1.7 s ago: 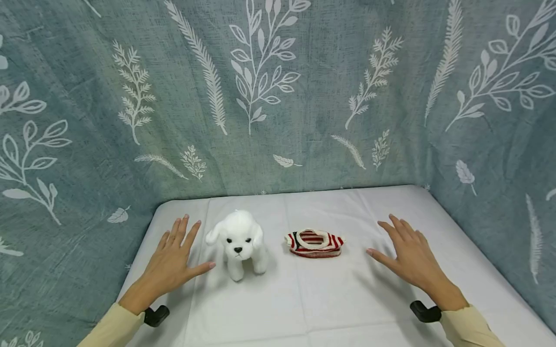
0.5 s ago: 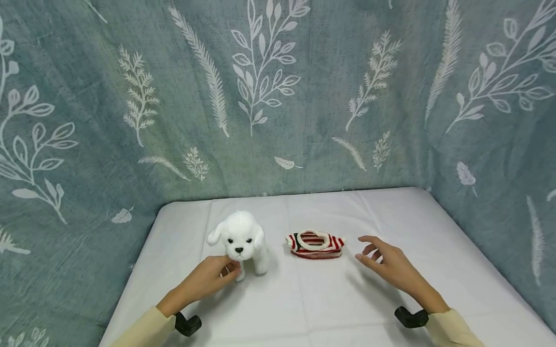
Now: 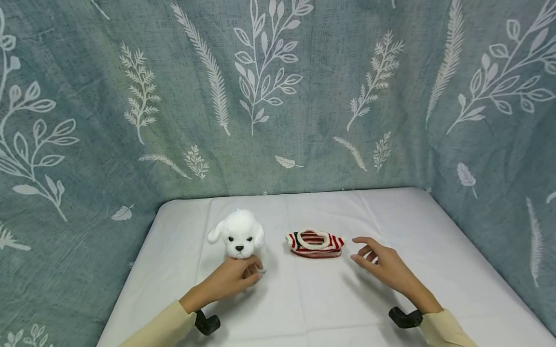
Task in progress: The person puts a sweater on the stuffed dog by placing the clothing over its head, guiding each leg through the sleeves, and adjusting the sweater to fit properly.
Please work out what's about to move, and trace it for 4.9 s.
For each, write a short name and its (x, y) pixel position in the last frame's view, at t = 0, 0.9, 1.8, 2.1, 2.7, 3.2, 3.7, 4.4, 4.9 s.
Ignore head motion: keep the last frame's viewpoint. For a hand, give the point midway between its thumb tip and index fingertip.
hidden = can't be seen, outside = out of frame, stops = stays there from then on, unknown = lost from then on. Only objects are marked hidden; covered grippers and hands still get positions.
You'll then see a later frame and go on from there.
red and white striped sweater: (315, 244) (315, 244) (315, 244) (314, 244) (314, 245) (315, 245) (314, 244) (315, 236) (319, 233)
left hand: (269, 269) (304, 253) (311, 238) (311, 238) (313, 240) (313, 243) (313, 236) (314, 228) (319, 224)
right hand: (356, 245) (345, 243) (329, 239) (325, 239) (326, 245) (326, 246) (327, 237) (329, 230) (334, 226)

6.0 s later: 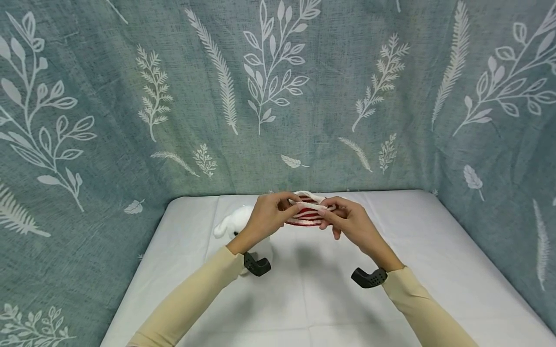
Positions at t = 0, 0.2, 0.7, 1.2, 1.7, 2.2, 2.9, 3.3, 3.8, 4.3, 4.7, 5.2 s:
white stuffed dog: (236, 223) (236, 223) (236, 223) (236, 223) (236, 223) (236, 223) (236, 223) (236, 223) (235, 242) (238, 244) (241, 243) (246, 245)
red and white striped sweater: (306, 210) (301, 208) (285, 205) (271, 207) (260, 206) (245, 209) (242, 217) (244, 225) (245, 229) (245, 233) (244, 234) (246, 238)
left hand: (308, 204) (303, 202) (287, 198) (271, 200) (259, 199) (246, 201) (238, 211) (246, 215) (250, 213) (243, 218) stops
right hand: (325, 210) (320, 208) (304, 204) (289, 205) (276, 205) (262, 207) (257, 210) (258, 212) (256, 211) (261, 215) (263, 216) (266, 220)

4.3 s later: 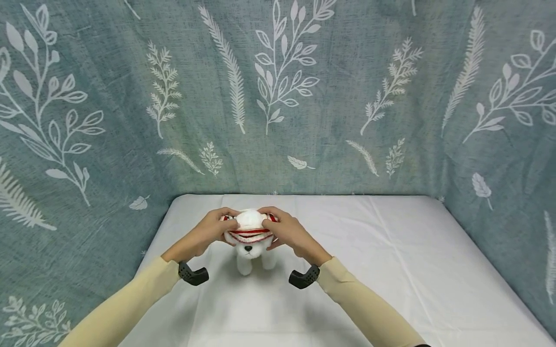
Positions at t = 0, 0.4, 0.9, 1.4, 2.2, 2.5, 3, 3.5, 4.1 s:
white stuffed dog: (252, 247) (252, 248) (254, 251) (256, 250) (257, 250) (259, 232) stops
red and white striped sweater: (250, 233) (249, 234) (251, 238) (254, 237) (255, 240) (258, 243) (257, 239) (258, 238) (257, 246)
left hand: (248, 219) (245, 221) (249, 222) (251, 219) (247, 228) (250, 229) (253, 221) (253, 226) (252, 230)
right hand: (267, 216) (269, 217) (272, 221) (274, 219) (276, 223) (279, 225) (278, 222) (277, 228) (276, 228)

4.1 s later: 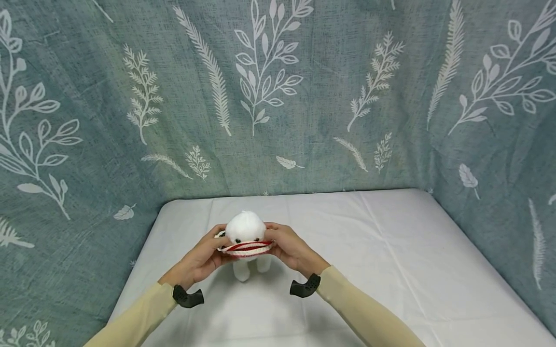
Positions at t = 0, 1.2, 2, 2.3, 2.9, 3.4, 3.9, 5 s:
red and white striped sweater: (248, 249) (248, 249) (249, 251) (249, 255) (248, 259) stops

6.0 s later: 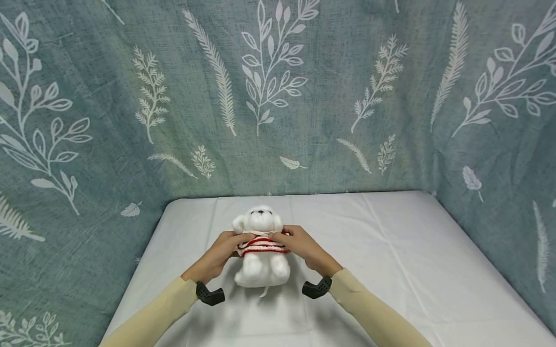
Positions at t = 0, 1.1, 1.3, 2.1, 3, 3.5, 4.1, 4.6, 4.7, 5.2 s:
white stuffed dog: (261, 256) (263, 265) (263, 265) (264, 266) (268, 274) (267, 274) (263, 273) stops
red and white striped sweater: (262, 246) (263, 243) (263, 243) (268, 242) (275, 241) (276, 244) stops
left hand: (262, 236) (265, 243) (264, 244) (263, 235) (280, 254) (279, 249) (277, 243) (275, 246) (274, 247) (277, 243)
right hand: (277, 234) (279, 243) (278, 243) (290, 244) (292, 242) (291, 247) (296, 244) (291, 240) stops

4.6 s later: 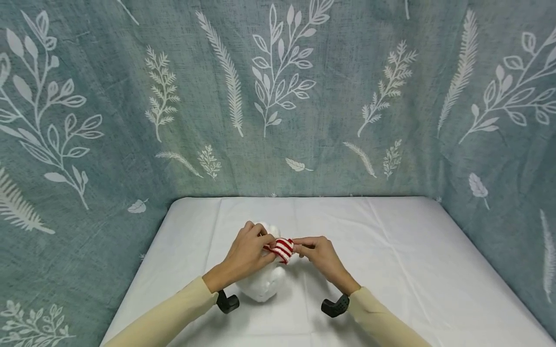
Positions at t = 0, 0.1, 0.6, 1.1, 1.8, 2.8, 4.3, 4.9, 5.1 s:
red and white striped sweater: (282, 249) (282, 249) (281, 247) (281, 251) (286, 256) (279, 256) (275, 257) (275, 257) (280, 257)
right hand: (296, 241) (296, 243) (294, 239) (289, 245) (299, 256) (300, 257) (294, 256) (298, 259) (302, 261)

